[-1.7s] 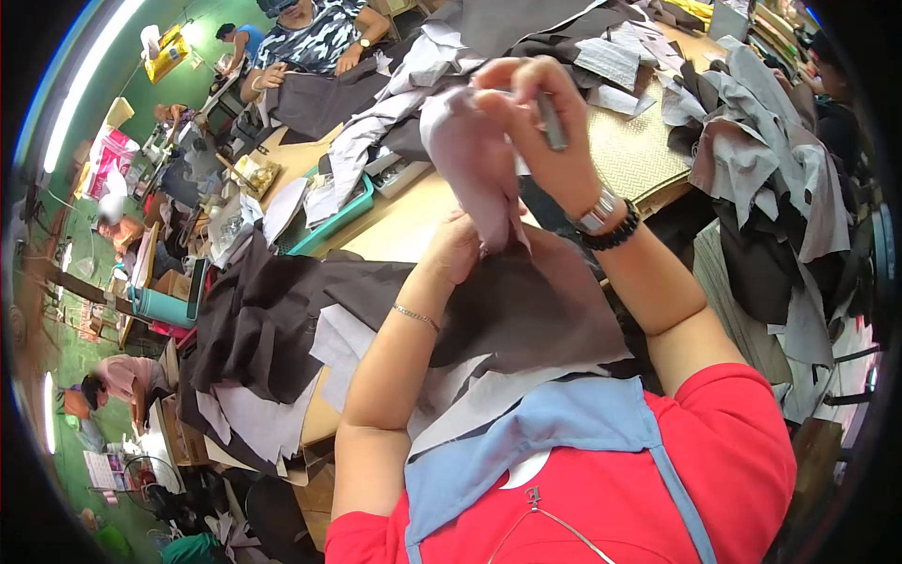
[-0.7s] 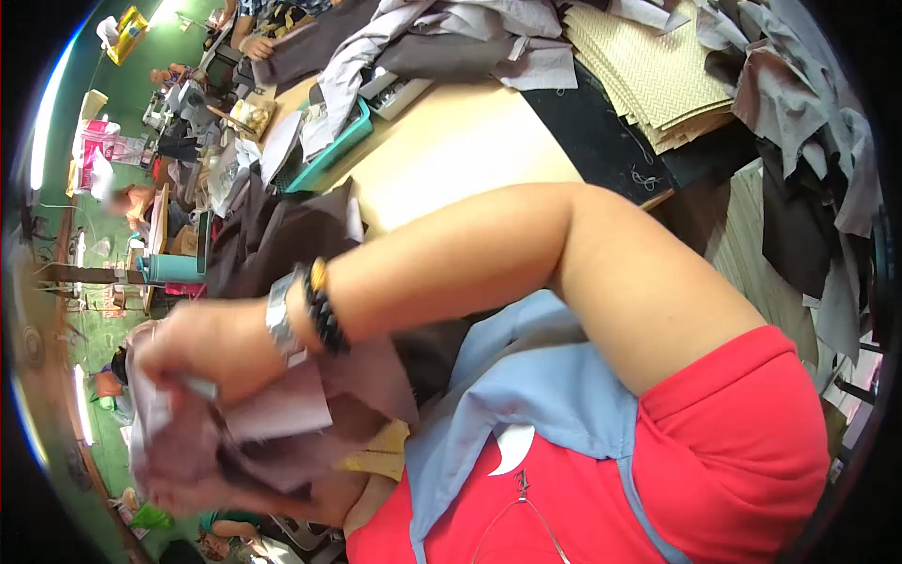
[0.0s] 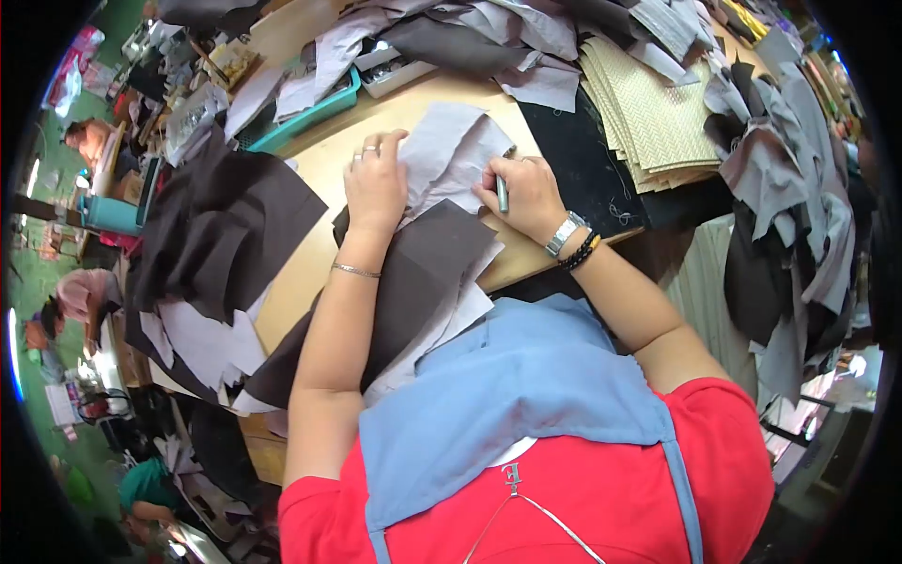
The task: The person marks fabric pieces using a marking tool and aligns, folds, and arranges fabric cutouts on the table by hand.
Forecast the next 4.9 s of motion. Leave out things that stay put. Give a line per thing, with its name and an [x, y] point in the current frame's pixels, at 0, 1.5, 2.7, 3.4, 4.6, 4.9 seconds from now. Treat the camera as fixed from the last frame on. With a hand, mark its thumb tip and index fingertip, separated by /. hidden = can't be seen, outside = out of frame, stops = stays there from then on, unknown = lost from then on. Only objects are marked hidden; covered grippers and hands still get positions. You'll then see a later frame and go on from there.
dark brown and lilac sewn fabric piece: [423, 254] [426, 279] stops
gray-handled marking tool: [502, 189] [508, 123] [464, 192] [437, 188] [431, 179] [439, 169]
left hand: [402, 158]/[402, 135] [452, 237]/[413, 179] [447, 232]/[414, 179] [416, 232]/[405, 228] stops
right hand: [477, 189]/[494, 188] [497, 114]/[469, 122] [441, 205]/[442, 202] [421, 212]/[422, 202] [419, 201]/[421, 191] [426, 188]/[430, 178]

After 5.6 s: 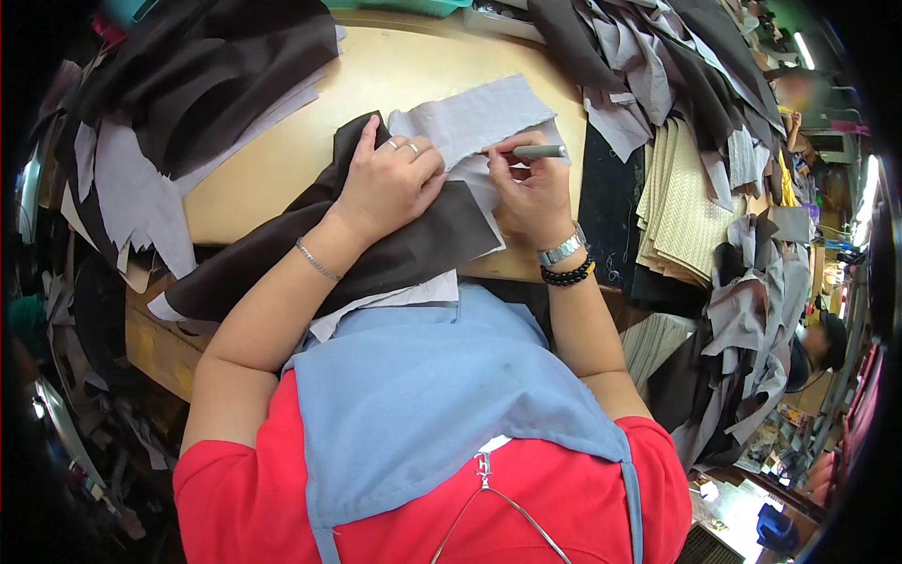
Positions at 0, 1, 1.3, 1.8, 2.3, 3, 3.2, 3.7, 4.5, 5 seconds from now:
dark brown and lilac sewn fabric piece: [420, 231] [442, 214] [451, 205] [439, 199] [438, 202] [442, 206] [445, 204] [435, 186] [422, 199] [417, 196]
gray-handled marking tool: [527, 151] [576, 132] [555, 144] [551, 146] [545, 143] [582, 121] [607, 123] [644, 104] [628, 171] [628, 171]
left hand: [438, 172]/[430, 169] [442, 173]/[431, 170] [492, 138]/[479, 130] [490, 138]/[481, 130] [492, 140]/[483, 130] [491, 145]/[496, 143] [492, 147]/[493, 141] [621, 247]/[609, 217] [505, 125]/[518, 101] [497, 146]/[511, 110]
right hand: [489, 155]/[498, 151] [552, 123]/[559, 122] [530, 138]/[539, 134] [525, 144]/[530, 136] [525, 140]/[530, 134] [569, 117]/[577, 114] [592, 119]/[599, 115] [576, 88]/[605, 65] [535, 146]/[545, 131] [521, 136]/[532, 113]

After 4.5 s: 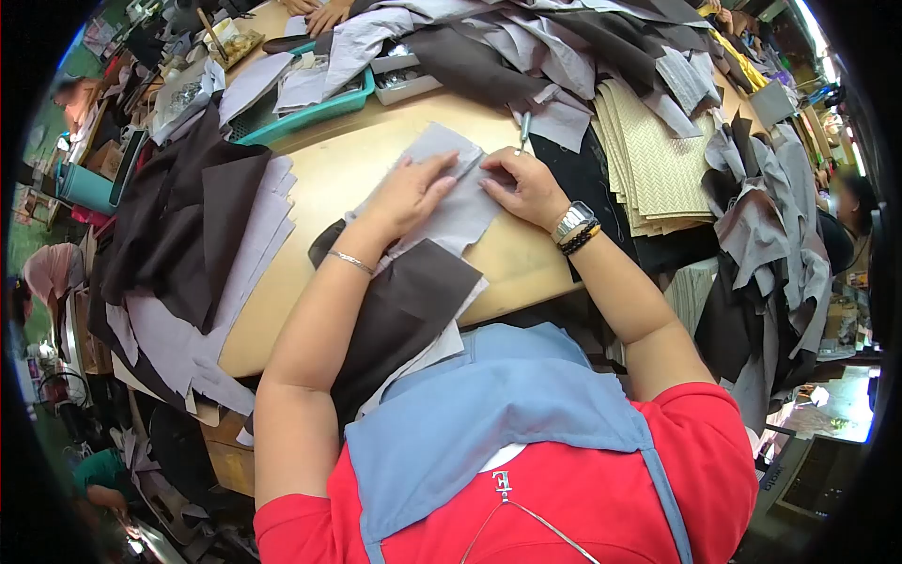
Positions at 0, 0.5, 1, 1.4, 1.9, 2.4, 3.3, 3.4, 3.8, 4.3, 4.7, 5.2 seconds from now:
dark brown and lilac sewn fabric piece: [411, 275] [406, 274] [405, 273] [407, 271] [409, 270] [410, 272] [409, 275] [406, 276] [406, 281] [400, 287] [398, 291] [392, 298]
left hand: [449, 180]/[453, 152] [451, 202]/[450, 163] [452, 204]/[447, 164] [464, 192]/[449, 166] [462, 194]/[446, 163] [465, 192]/[444, 154] [453, 204]/[440, 164] [447, 210]/[435, 172] [434, 225]/[422, 197] [422, 243]/[409, 223] [412, 259]/[399, 242] [402, 273]/[391, 257]
right hand: [485, 184]/[487, 166] [468, 182]/[467, 158] [468, 179]/[463, 157] [465, 178]/[462, 153] [461, 181]/[457, 153] [456, 175]/[459, 147] [466, 169]/[455, 152] [467, 171]/[454, 156] [463, 181]/[446, 165] [463, 194]/[434, 180] [454, 212]/[424, 196] [449, 236]/[413, 217]

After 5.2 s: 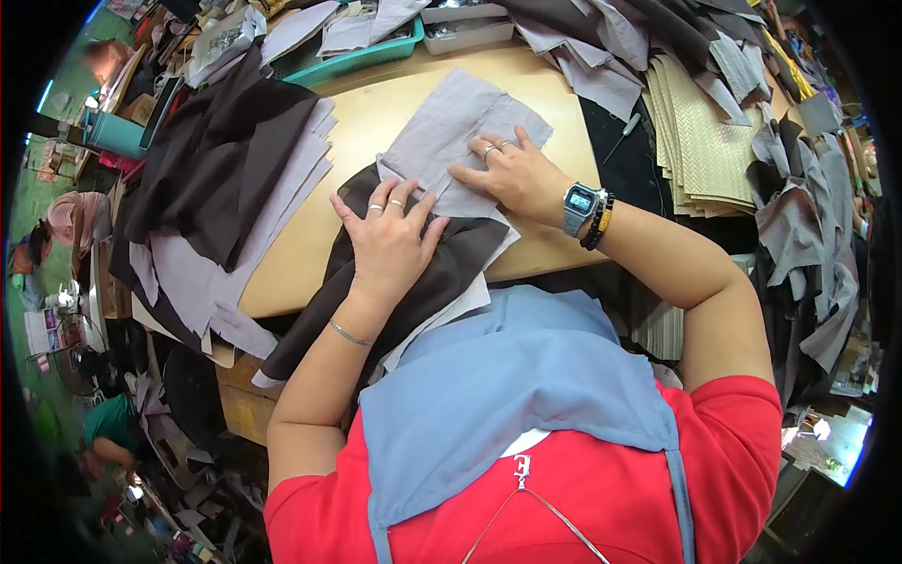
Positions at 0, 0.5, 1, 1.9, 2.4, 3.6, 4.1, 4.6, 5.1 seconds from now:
dark brown and lilac sewn fabric piece: [426, 247] [422, 247] [429, 241] [424, 243] [413, 238] [356, 118] [330, 125] [338, 126] [348, 140]
left hand: [440, 220]/[430, 202] [427, 228]/[419, 205] [425, 229]/[420, 204] [425, 231]/[422, 204] [414, 193]/[398, 171] [401, 150]/[401, 146] [113, 153]/[129, 140] [443, 174]/[444, 141] [495, 139]/[484, 106]
right hand: [491, 189]/[455, 165] [476, 206]/[436, 190] [514, 153]/[487, 127] [486, 186]/[482, 141] [549, 131]/[543, 95] [530, 136]/[513, 135] [529, 114]/[509, 96] [498, 170]/[503, 143] [519, 182]/[518, 172]

